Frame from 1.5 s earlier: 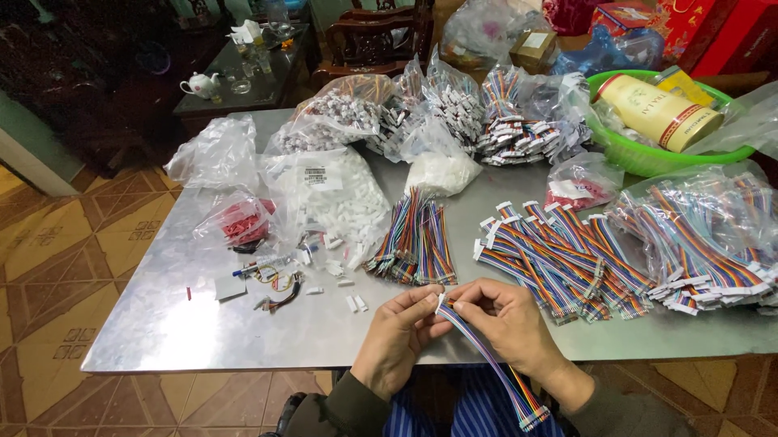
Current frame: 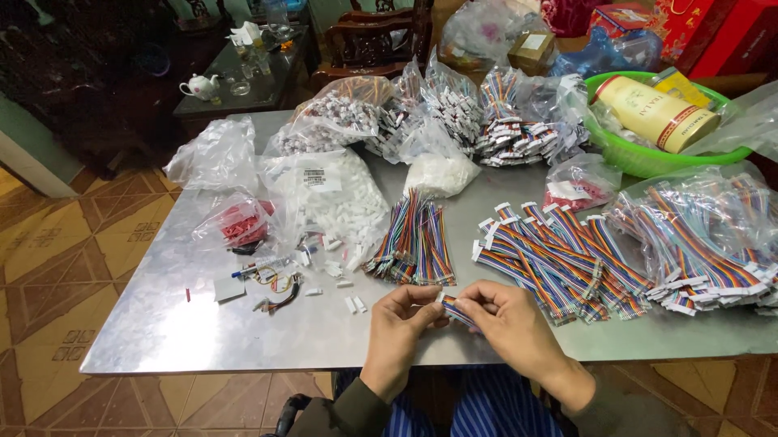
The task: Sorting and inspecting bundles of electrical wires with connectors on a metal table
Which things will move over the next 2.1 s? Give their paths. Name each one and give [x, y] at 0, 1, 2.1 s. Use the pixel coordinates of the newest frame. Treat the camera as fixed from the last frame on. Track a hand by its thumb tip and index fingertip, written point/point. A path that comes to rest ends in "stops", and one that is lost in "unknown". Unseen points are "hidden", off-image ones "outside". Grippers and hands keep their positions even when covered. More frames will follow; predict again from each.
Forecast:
rainbow ribbon cable with white connectors: [466, 318] [489, 260] [516, 273]
left hand: [443, 304]/[440, 293] [429, 292]/[420, 277] [432, 295]/[430, 271]
right hand: [456, 302]/[452, 313] [493, 263]/[485, 258] [449, 195]/[442, 190]

